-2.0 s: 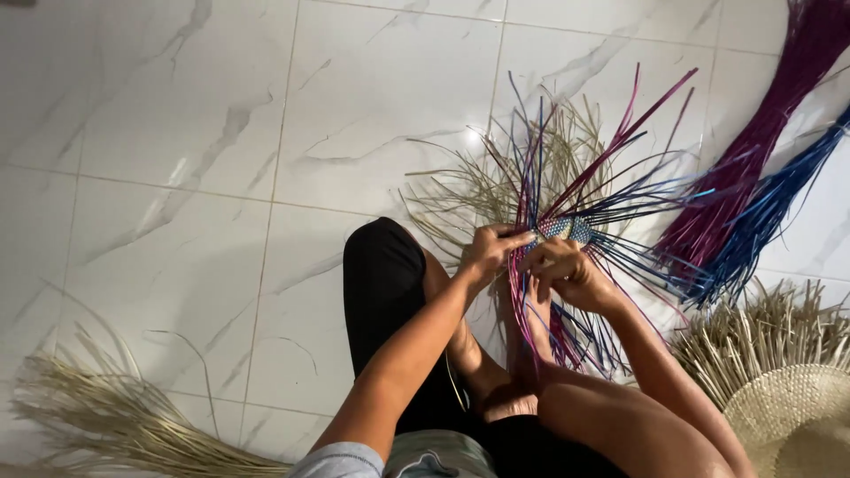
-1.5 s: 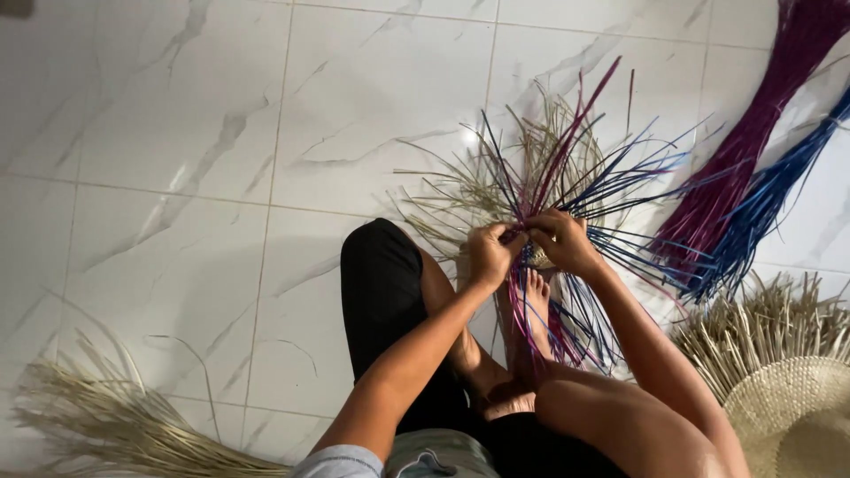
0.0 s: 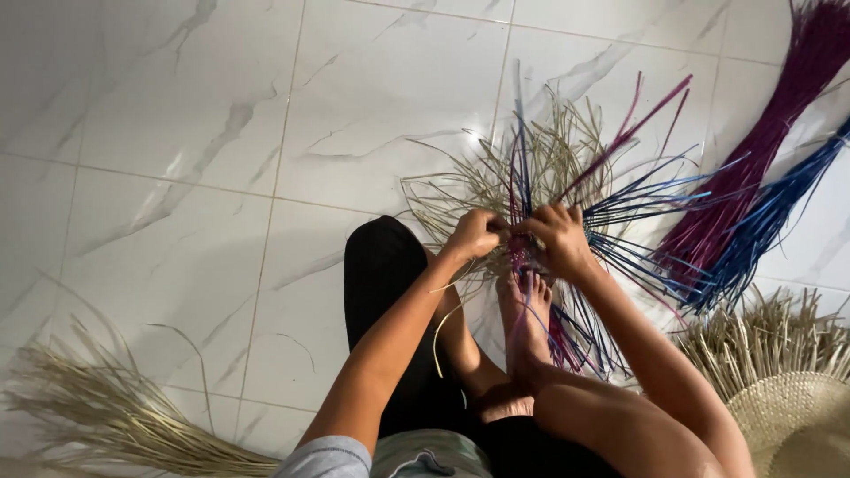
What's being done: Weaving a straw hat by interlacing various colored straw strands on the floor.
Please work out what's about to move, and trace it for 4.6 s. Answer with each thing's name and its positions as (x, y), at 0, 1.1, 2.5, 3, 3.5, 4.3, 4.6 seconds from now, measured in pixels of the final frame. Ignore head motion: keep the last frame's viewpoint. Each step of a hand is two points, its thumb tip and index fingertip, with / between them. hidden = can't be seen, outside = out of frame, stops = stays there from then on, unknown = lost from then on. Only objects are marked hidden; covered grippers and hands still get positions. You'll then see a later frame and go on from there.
left hand: (511, 238)/(508, 231) (516, 240)/(512, 236) (523, 237)/(521, 231) (521, 239)/(519, 234) (530, 240)/(530, 233) stops
right hand: (524, 247)/(519, 228) (516, 228)/(536, 227) (525, 239)/(535, 245) (524, 233)/(538, 230) (533, 230)/(541, 228) (540, 229)/(542, 238) (534, 227)/(545, 222)

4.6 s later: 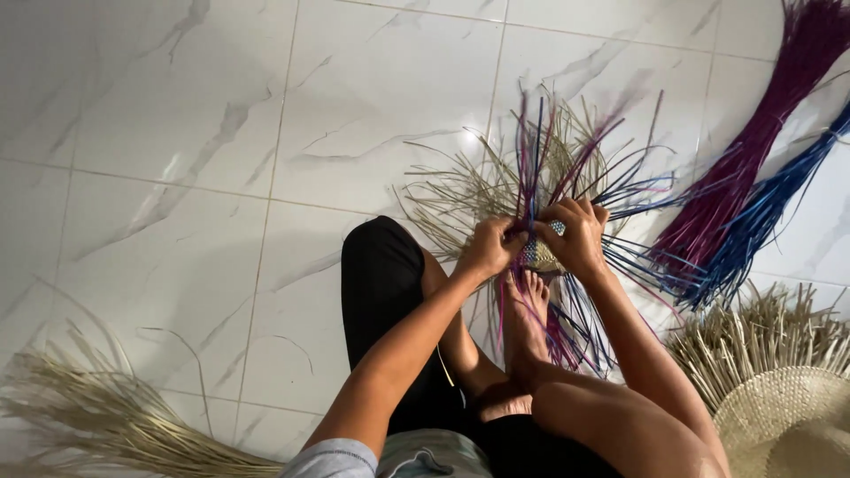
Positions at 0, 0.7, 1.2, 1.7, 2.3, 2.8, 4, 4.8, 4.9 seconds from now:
left hand: (529, 236)/(525, 235) (533, 231)/(525, 237) (537, 237)/(526, 234) (531, 228)/(521, 232) (513, 234)/(508, 226) (511, 233)/(507, 227) (506, 231)/(508, 226) (514, 231)/(510, 228) (507, 225)/(498, 226)
right hand: (532, 223)/(543, 219) (543, 251)/(536, 247) (543, 235)/(537, 230) (544, 237)/(543, 228) (483, 258)/(471, 257) (518, 236)/(519, 229) (506, 226)/(520, 218) (512, 220)/(529, 221) (507, 222)/(528, 222)

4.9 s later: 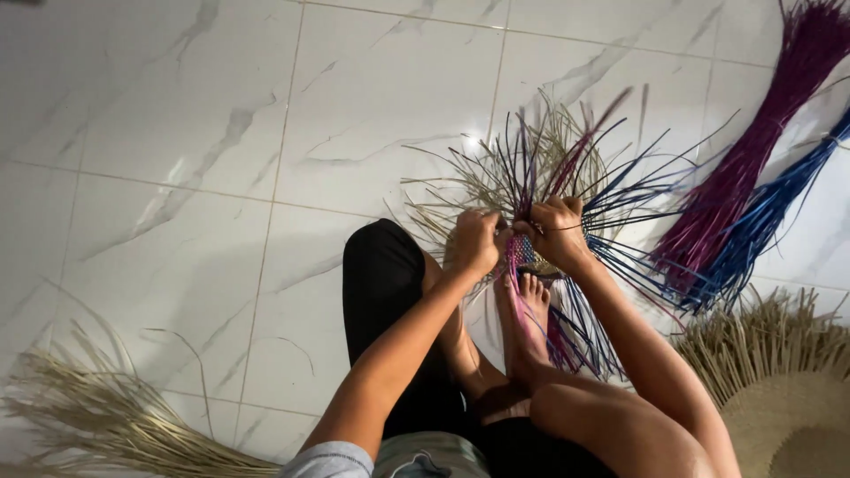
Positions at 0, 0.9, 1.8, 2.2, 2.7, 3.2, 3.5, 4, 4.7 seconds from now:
left hand: (511, 229)/(502, 230) (521, 237)/(519, 231) (528, 237)/(526, 229) (523, 237)/(522, 231) (529, 234)/(524, 235) (528, 237)/(527, 236) (530, 240)/(529, 236) (535, 238)/(534, 236) (540, 232)/(529, 224)
right hand: (511, 226)/(532, 226) (520, 242)/(524, 241) (527, 226)/(533, 221) (530, 235)/(530, 240) (532, 240)/(535, 243) (542, 225)/(537, 233) (526, 238)/(546, 227) (538, 217)/(549, 218) (537, 234)/(538, 229)

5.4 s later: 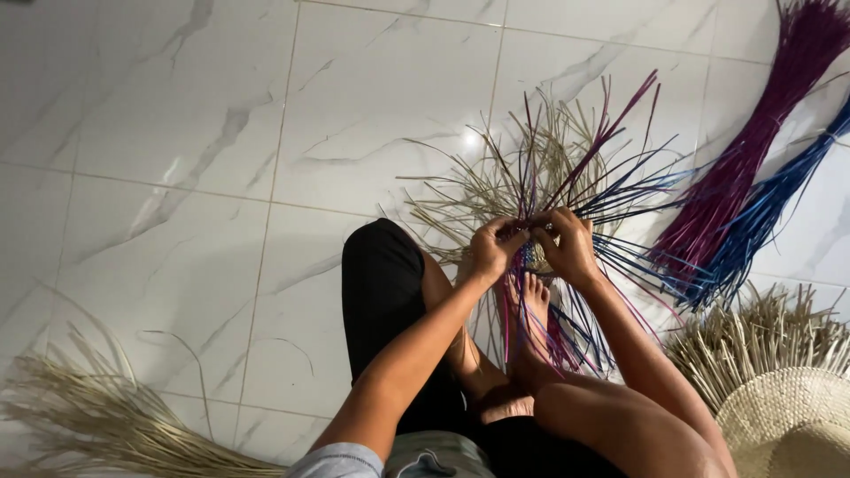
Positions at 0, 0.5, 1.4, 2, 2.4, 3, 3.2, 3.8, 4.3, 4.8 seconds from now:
left hand: (532, 233)/(524, 224) (533, 234)/(523, 227) (535, 233)/(528, 229) (511, 245)/(520, 231) (513, 238)/(508, 229) (508, 235)/(506, 230) (507, 232)/(508, 229) (509, 231)/(507, 230) (509, 227)/(507, 226) (514, 229)/(514, 226)
right hand: (533, 233)/(533, 225) (529, 229)/(534, 227) (530, 232)/(547, 231) (460, 274)/(461, 273) (490, 260)/(489, 253) (511, 228)/(529, 224) (511, 226)/(533, 225) (518, 241)/(522, 237) (513, 222)/(526, 219) (523, 239)/(527, 238)

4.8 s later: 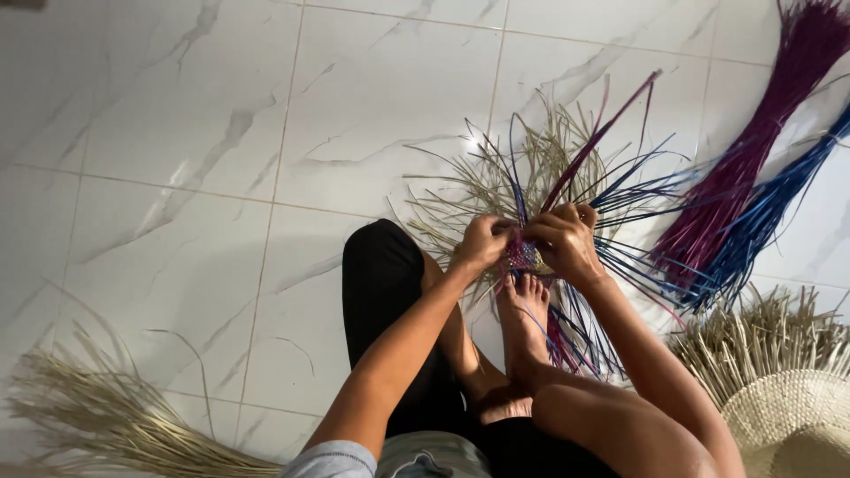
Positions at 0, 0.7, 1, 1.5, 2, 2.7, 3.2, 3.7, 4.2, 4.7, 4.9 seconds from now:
partly woven straw hat with purple, blue and natural strands: (541, 247) (539, 247) (540, 246) (542, 248) (545, 244) (546, 248) (550, 245) (561, 243) stops
left hand: (517, 230)/(516, 227) (524, 232)/(519, 228) (520, 232)/(517, 227) (524, 235)/(523, 230) (530, 234)/(526, 237) (536, 237)/(529, 237) (529, 235)/(521, 242) (541, 222)/(522, 242) (546, 228)/(520, 243) (529, 253)/(523, 231) (500, 260)/(512, 238)
right hand: (524, 241)/(528, 239) (522, 229)/(529, 225) (520, 226)/(536, 224) (530, 223)/(535, 222) (535, 242)/(536, 243) (541, 221)/(545, 217) (523, 265)/(531, 262) (518, 300)/(521, 286) (591, 243)/(605, 230) (531, 275)/(545, 283) (537, 275)/(541, 284)

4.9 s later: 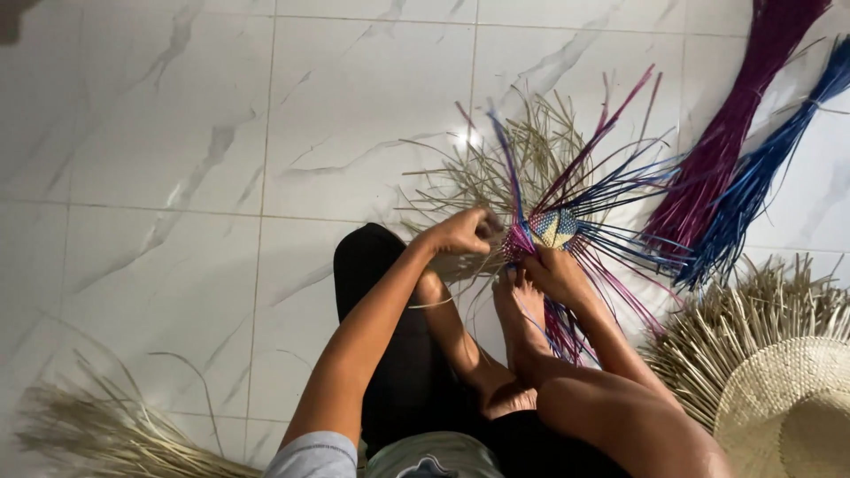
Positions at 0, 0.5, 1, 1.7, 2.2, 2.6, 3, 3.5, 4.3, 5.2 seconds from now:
partly woven straw hat with purple, blue and natural strands: (547, 231) (541, 234) (529, 234) (530, 235) (528, 234) (527, 234) (527, 235) (527, 234) (538, 236) (562, 243)
left hand: (486, 251)/(497, 229) (488, 256)/(481, 247) (486, 262)/(481, 247) (486, 258)/(489, 249) (483, 258)/(486, 246) (485, 257)/(482, 247) (488, 255)/(480, 246) (486, 255)/(484, 245) (485, 241)/(489, 220) (502, 251)/(497, 250)
right hand: (524, 263)/(529, 271) (500, 243)/(490, 215) (499, 254)/(494, 241) (503, 252)/(500, 243) (516, 243)/(503, 236) (520, 242)/(496, 236) (519, 238)/(495, 235) (505, 254)/(495, 240) (507, 244)/(543, 237) (511, 273)/(530, 277)

